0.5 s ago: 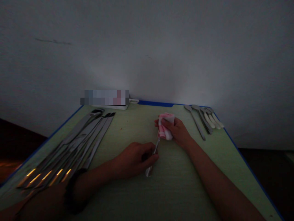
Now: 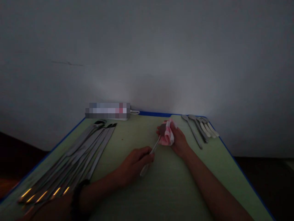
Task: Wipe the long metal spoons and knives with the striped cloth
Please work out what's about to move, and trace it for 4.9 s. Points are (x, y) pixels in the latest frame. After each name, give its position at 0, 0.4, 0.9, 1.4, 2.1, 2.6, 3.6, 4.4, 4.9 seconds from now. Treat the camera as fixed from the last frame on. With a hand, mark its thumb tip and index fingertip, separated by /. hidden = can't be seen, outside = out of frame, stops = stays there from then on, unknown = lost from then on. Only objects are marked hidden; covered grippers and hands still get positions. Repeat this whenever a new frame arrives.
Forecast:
pink and white striped cloth: (167, 134) (161, 141) (175, 156) stops
long metal spoon: (153, 149) (153, 144) (170, 131) (199, 127) (199, 126) (200, 125) hidden hidden hidden
left hand: (154, 155)/(151, 164) (152, 150)/(151, 162) (156, 153)/(152, 169) (158, 161)/(153, 171) (159, 164)/(154, 174) stops
right hand: (172, 124)/(165, 123) (163, 130)/(161, 124) (173, 121)/(168, 126) (200, 124)/(199, 123) (199, 126)/(198, 122) (200, 126)/(200, 122) (200, 126)/(201, 127) (195, 128)/(199, 128) (198, 127)/(198, 128)

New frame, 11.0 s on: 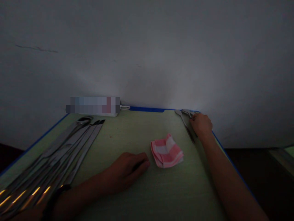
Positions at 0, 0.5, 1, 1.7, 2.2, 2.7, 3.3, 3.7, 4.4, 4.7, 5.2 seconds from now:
pink and white striped cloth: (167, 152) (167, 152) (167, 152) (167, 152) (167, 152) (167, 152) (157, 152) (157, 119) (140, 131) (143, 136) (159, 127)
long metal spoon: hidden hidden hidden hidden hidden (49, 149) (128, 145) (130, 147) (128, 150) (130, 149) (135, 148)
left hand: (149, 164)/(143, 174) (148, 159)/(146, 164) (102, 128)/(99, 123) (72, 139)/(67, 141) (69, 139)/(65, 142) (70, 136)/(60, 142) (134, 143)/(135, 148) (134, 141)/(139, 145) (136, 147)/(139, 152) (137, 153)/(137, 161) (138, 147)/(141, 153)
right hand: (192, 120)/(193, 119) (174, 116)/(173, 116) (147, 136)/(150, 137) (154, 130)/(156, 137) (154, 130)/(156, 137) (154, 132)/(155, 138) (166, 156)/(159, 153) (158, 122)/(157, 124) (150, 138)/(142, 145) (142, 138)/(148, 128) (155, 126)/(153, 134)

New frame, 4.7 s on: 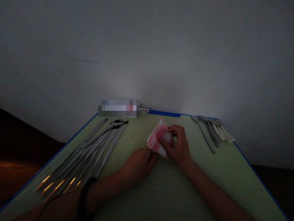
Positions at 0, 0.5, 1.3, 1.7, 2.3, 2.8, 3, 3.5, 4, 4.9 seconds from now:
pink and white striped cloth: (159, 139) (175, 131) (163, 133) (174, 124) (159, 139) (167, 133) (175, 126) (165, 133) (167, 132) (169, 131)
long metal spoon: (151, 150) (155, 149) (149, 147) (152, 148) (152, 155) (158, 152) (159, 145) (159, 151) (159, 151) (161, 151)
left hand: (156, 154)/(155, 162) (159, 149)/(161, 155) (153, 141)/(156, 146) (155, 147)/(160, 147) (160, 153)/(161, 158) (162, 154)/(162, 167) (160, 149)/(157, 163) (162, 156)/(158, 166) (163, 157)/(157, 167) (162, 161)/(156, 172)
right hand: (163, 140)/(168, 131) (174, 130)/(172, 137) (163, 140)/(165, 137) (181, 128)/(179, 126) (163, 139)/(164, 137) (180, 127)/(175, 136) (185, 125)/(175, 122) (170, 134)/(167, 132) (176, 127)/(171, 129) (174, 127)/(171, 126)

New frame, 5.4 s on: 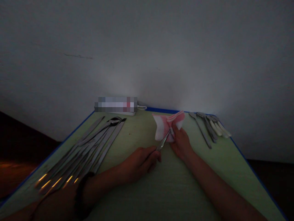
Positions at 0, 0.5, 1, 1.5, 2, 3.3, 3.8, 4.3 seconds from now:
left hand: (159, 153)/(158, 165) (159, 157)/(162, 163) (158, 159)/(159, 167) (156, 162)/(156, 169) (157, 164)/(159, 166) (160, 164)/(165, 166) (159, 166)/(166, 166) (160, 163)/(167, 165)
right hand: (173, 123)/(170, 123) (172, 123)/(168, 125) (171, 123)/(168, 124) (171, 123)/(167, 123) (171, 123)/(167, 124) (169, 125)/(168, 124) (175, 121)/(168, 122) (183, 118)/(172, 123)

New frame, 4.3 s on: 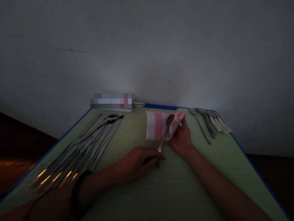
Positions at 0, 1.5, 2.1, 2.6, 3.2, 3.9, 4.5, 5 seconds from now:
pink and white striped cloth: (164, 125) (159, 126) (158, 129) (161, 132) (162, 131) (162, 130) (161, 130) (157, 128)
long metal spoon: (161, 145) (160, 148) (158, 151) stops
left hand: (158, 159)/(165, 161) (157, 165)/(164, 168) (154, 167)/(160, 173) (154, 168)/(160, 174) (154, 167)/(160, 174) (155, 168)/(161, 173) (155, 164)/(168, 146) (155, 164)/(165, 141)
right hand: (182, 114)/(171, 119) (171, 117)/(164, 120) (162, 127)/(162, 122) (163, 127)/(162, 124) (164, 127)/(163, 124) (166, 121)/(163, 123) (165, 122)/(163, 122) (163, 125)/(161, 124)

